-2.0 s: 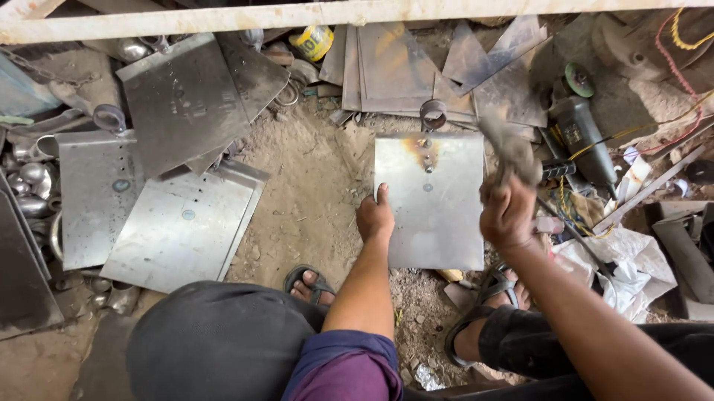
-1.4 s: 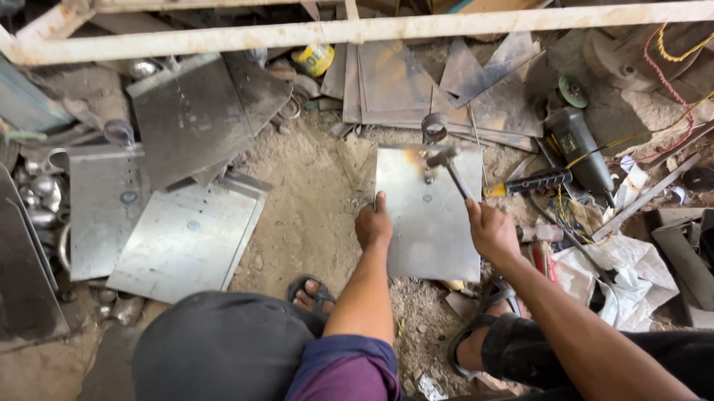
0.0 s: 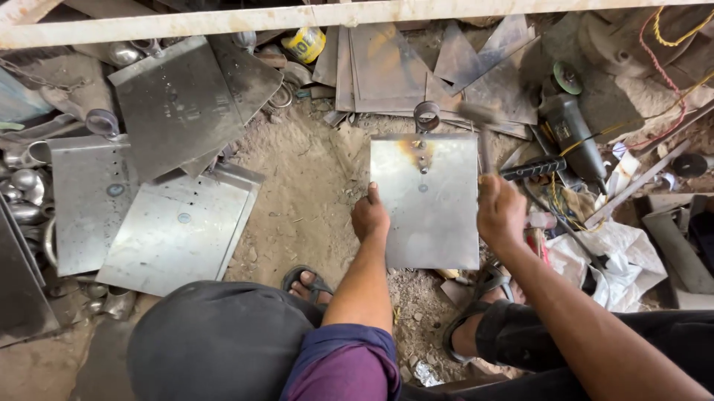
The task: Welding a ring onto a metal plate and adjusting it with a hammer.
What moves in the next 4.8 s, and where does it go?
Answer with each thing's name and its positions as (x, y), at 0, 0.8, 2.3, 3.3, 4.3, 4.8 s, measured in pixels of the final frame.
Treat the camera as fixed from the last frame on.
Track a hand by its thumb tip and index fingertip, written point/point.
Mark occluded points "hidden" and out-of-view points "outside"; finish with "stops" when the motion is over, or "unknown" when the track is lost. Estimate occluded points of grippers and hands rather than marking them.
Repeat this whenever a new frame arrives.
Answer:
steel plate with ring socket and scorch mark: (424, 200) (418, 203) (401, 196) (404, 193) (398, 188) (404, 185)
small hammer with thin metal handle: (486, 156) (501, 171) (470, 217) (479, 218) (486, 226) (486, 226)
left hand: (373, 183)/(378, 206) (366, 182)/(366, 202) (354, 169)/(355, 187) (358, 171)/(357, 193) stops
right hand: (485, 179)/(481, 203) (498, 186)/(503, 206) (449, 235)/(449, 233) (466, 218)/(467, 213) (562, 233)/(569, 234) (538, 238)/(544, 237)

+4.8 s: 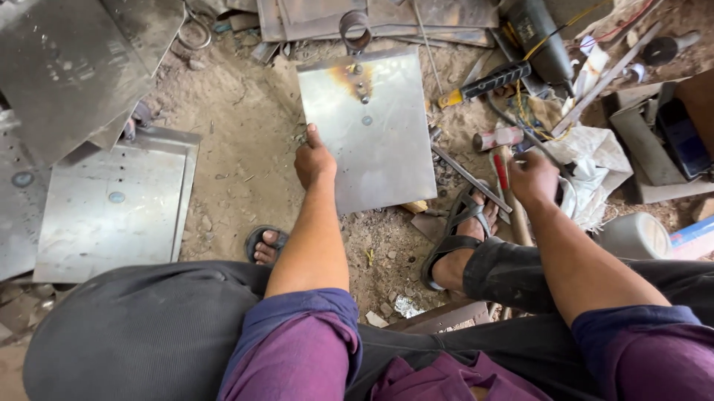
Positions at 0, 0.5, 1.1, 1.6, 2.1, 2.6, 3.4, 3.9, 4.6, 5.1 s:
steel plate with ring socket and scorch mark: (368, 130) (355, 132) (348, 133) (350, 139) (354, 138) (354, 132) (361, 129) stops
flat steel chisel: hidden hidden (412, 160) (411, 166) (420, 160) (429, 135) (384, 103) (378, 106) (392, 97) (377, 104)
left hand: (311, 124)/(322, 147) (295, 107)/(302, 139) (297, 99)/(295, 128) (296, 109)/(300, 144) (298, 112)/(300, 140) (298, 120)/(305, 140) (308, 121)/(325, 152) (310, 121)/(327, 148) stops
right hand: (513, 167)/(518, 165) (458, 183)/(461, 176) (434, 178)/(434, 164) (413, 174)/(406, 162) (412, 171)/(409, 166) (421, 143)/(420, 137) (388, 102)/(392, 92) (375, 115)/(378, 106) (398, 104)/(401, 98) (389, 111)/(393, 98)

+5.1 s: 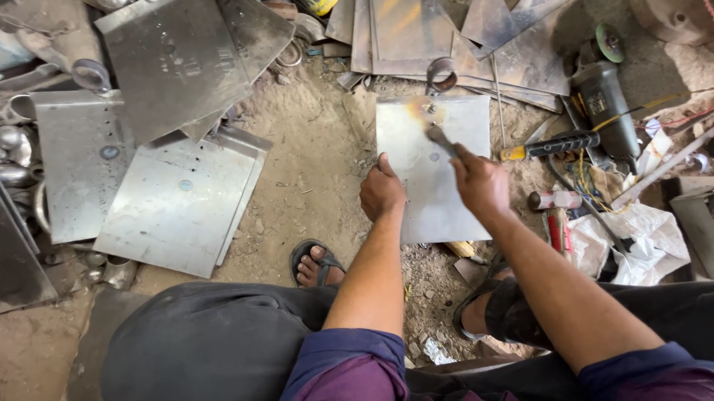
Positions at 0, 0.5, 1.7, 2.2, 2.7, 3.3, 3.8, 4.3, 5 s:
flat steel chisel: (451, 149) (473, 142) (457, 154) (453, 137) (431, 159) (477, 140) (453, 120) (448, 102) (456, 104)
left hand: (385, 156)/(391, 178) (384, 158)/(393, 182) (386, 156)/(391, 180) (386, 156)/(394, 181) (384, 154)/(390, 174) (381, 146)/(381, 171) (379, 141)/(378, 169) (378, 143)/(380, 173) (379, 142)/(378, 167)
right hand: (463, 158)/(467, 146) (463, 153)/(468, 139) (457, 158)/(455, 142) (455, 153)/(454, 138) (430, 167)/(432, 147) (478, 149)/(482, 139) (456, 114)/(463, 115) (446, 107)/(456, 94) (458, 105)/(475, 86)

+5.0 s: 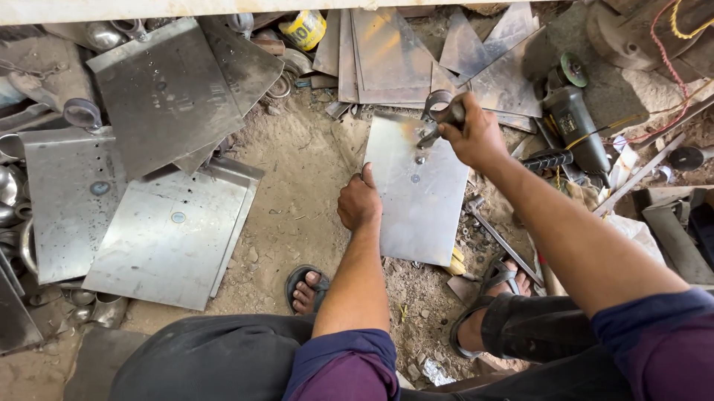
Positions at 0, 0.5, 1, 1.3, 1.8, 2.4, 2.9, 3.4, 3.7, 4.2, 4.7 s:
flat steel chisel: (440, 127) (449, 125) (431, 129) (430, 119) (432, 141) (446, 140) (430, 128) (427, 130) (427, 131) (422, 148) (464, 166)
right hand: (441, 128)/(456, 109) (446, 128)/(460, 112) (432, 124)/(446, 105) (425, 124)/(438, 103) (430, 143)/(443, 130) (445, 141)/(456, 129) (423, 138)/(433, 121) (424, 132)/(439, 113) (423, 129)/(438, 112) (415, 160)/(421, 146) (467, 163)/(483, 154)

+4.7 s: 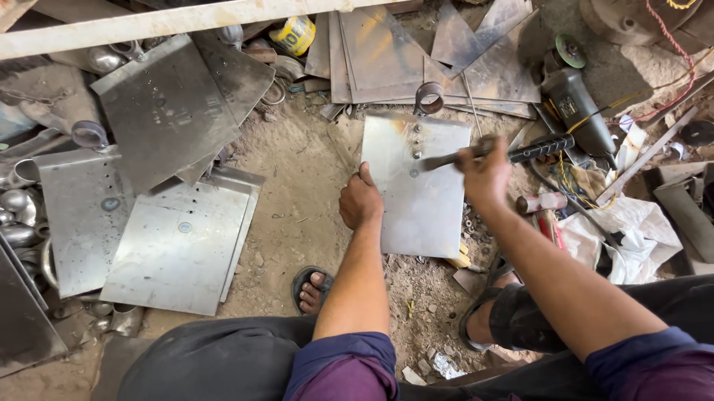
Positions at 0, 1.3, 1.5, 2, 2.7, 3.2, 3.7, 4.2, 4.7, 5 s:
steel plate with ring socket and scorch mark: (414, 186) (412, 185) (413, 185) (414, 183) (417, 186) (403, 187) (394, 203) (400, 200) stops
flat steel chisel: (457, 157) (462, 153) (463, 149) (481, 138) (447, 165) (488, 229) (495, 273) (483, 272) stops
left hand: (365, 165)/(369, 186) (363, 167)/(368, 184) (363, 167)/(370, 187) (363, 167)/(371, 189) (364, 170)/(374, 192) (354, 170)/(359, 191) (345, 180)/(350, 205) (348, 181)/(351, 201) (349, 184)/(355, 205) (348, 186)/(354, 207)
right hand: (460, 154)/(475, 144) (471, 148)/(485, 141) (474, 144)/(490, 137) (486, 139)/(499, 129) (465, 154)/(478, 144) (492, 210)/(493, 204) (481, 250)/(486, 239) (467, 224)/(470, 219) (460, 228)/(472, 222) (470, 161)/(479, 167)

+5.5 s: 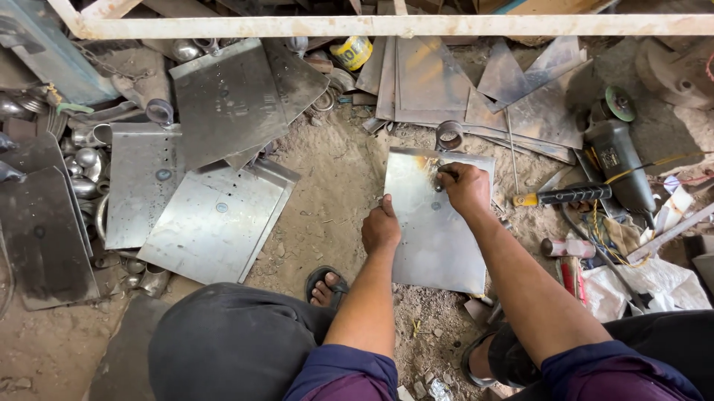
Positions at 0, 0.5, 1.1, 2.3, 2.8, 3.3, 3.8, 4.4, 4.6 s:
yellow and black welding electrode holder: (562, 196) (562, 196) (562, 196) (563, 189) (643, 185) (561, 236) (521, 248) (530, 238) (531, 237)
right hand: (440, 174)/(442, 169) (450, 167)/(449, 165) (516, 167)/(518, 164) (566, 195)/(560, 183) (658, 190)/(632, 181) (525, 267)/(561, 250) (490, 275)/(525, 272) (495, 267)/(533, 261) (494, 265)/(535, 259)

